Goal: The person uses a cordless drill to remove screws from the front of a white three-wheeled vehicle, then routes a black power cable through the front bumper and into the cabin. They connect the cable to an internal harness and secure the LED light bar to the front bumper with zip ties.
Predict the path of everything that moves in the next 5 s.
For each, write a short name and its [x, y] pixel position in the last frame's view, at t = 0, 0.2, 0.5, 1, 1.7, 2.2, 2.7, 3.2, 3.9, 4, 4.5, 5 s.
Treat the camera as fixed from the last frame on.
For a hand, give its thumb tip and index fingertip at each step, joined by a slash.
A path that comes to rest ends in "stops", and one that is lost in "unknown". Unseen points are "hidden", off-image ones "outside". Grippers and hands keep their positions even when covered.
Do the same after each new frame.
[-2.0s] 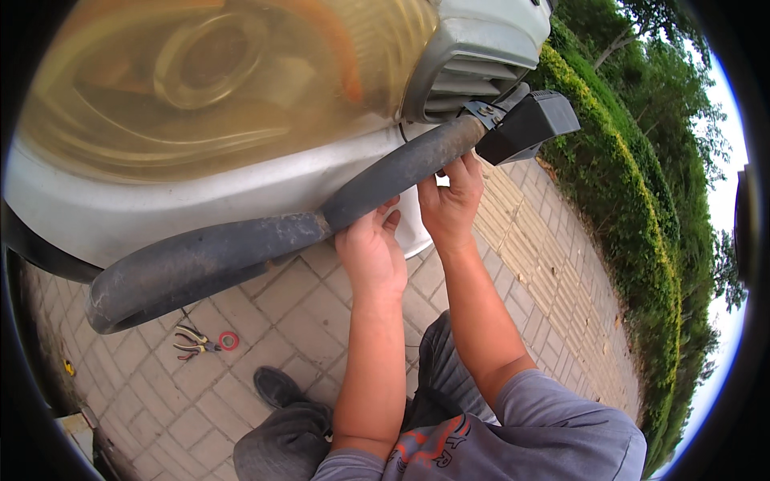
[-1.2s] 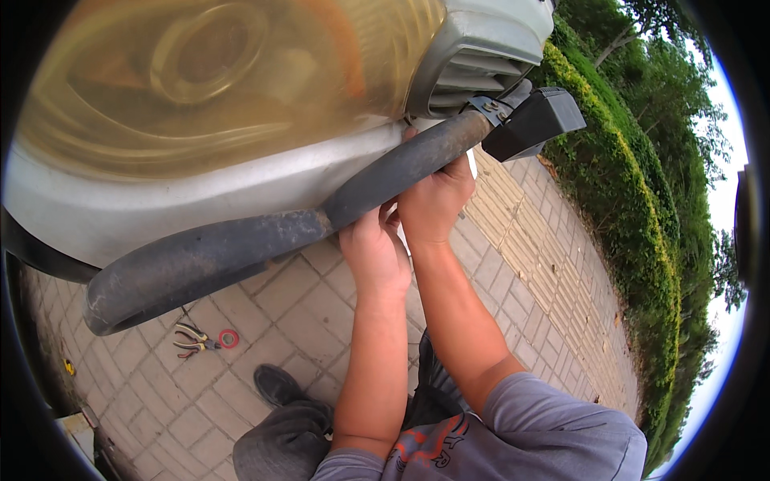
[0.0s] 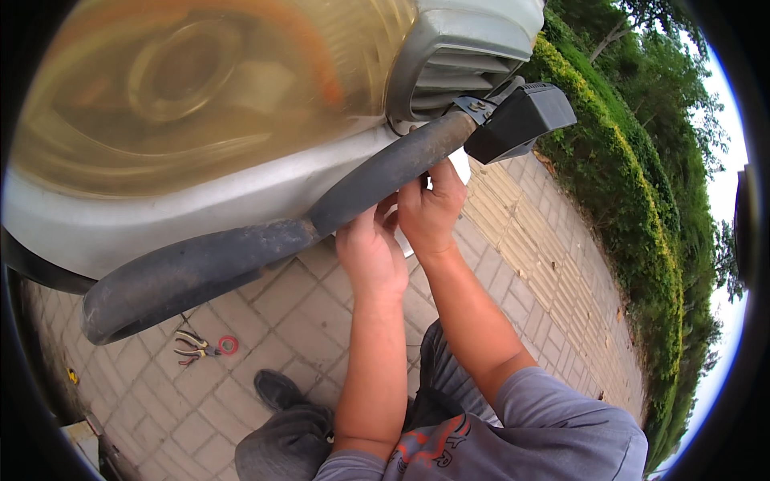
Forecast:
yellow-handled pliers (bunch): [194, 348] [194, 348] [194, 348] [194, 348] [194, 348] [194, 348] [194, 348] [212, 347] [205, 347] [211, 358] [300, 339] [382, 301]
red tape roll: [227, 345] [227, 345] [227, 345] [227, 345] [227, 345] [227, 345] [228, 346] [229, 347] [330, 371] [352, 362] [387, 330] [391, 325]
left hand: [366, 187]/[374, 171] [361, 187]/[369, 172] [357, 189]/[364, 175] [346, 201]/[358, 189] [344, 201]/[354, 187] [376, 225]/[393, 222] [292, 376]/[277, 371] [197, 351]/[191, 329] [216, 365]/[210, 364] [224, 372]/[218, 371] [303, 352]/[302, 364] [385, 321]/[371, 327]
right hand: [403, 165]/[407, 163] [404, 165]/[408, 170] [405, 172]/[408, 176] [408, 159]/[411, 149] [405, 159]/[408, 147] [441, 229]/[434, 221] [372, 362]/[370, 354] [259, 357]/[243, 346] [350, 372]/[347, 360] [370, 365]/[369, 352] [377, 342]/[383, 337] [381, 362]/[385, 347]

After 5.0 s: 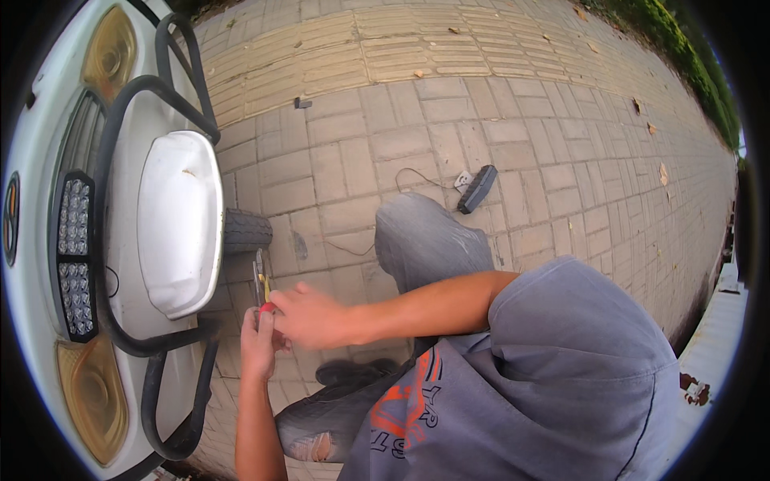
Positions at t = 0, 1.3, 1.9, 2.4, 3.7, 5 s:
yellow-handled pliers (bunch): [262, 286] [318, 477] outside hidden hidden [92, 421]
red tape roll: [267, 309] outside outside outside hidden [91, 428]
small black lamp with wire: [478, 189] [345, 307] outside [149, 459] [90, 413] [79, 397]
left hand: [263, 309]/[271, 312] outside outside outside outside/[145, 480] [90, 423]/[97, 428]
right hand: [291, 336]/[283, 323] [365, 300]/[386, 286] [235, 465]/[245, 468] [144, 448]/[151, 452] [90, 410]/[94, 411] [80, 419]/[77, 413]

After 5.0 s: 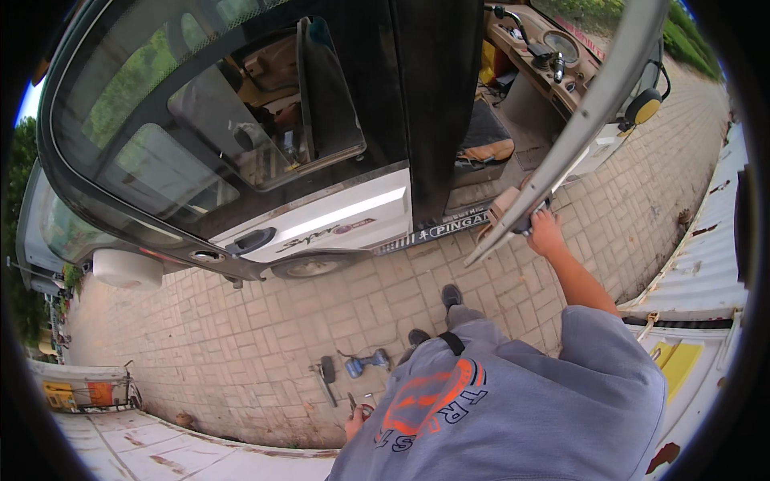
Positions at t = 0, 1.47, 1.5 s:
yellow-handled pliers (bunch): [353, 406] [544, 177] [546, 177]
red tape roll: [365, 412] [544, 194] [545, 193]
vehicle front door: [565, 156] [623, 198] [623, 198]
left hand: [359, 406]/[363, 416] [546, 187]/[540, 193] [545, 185]/[541, 191]
right hand: [532, 236]/[533, 221] [558, 193]/[549, 200] [555, 187]/[545, 193]

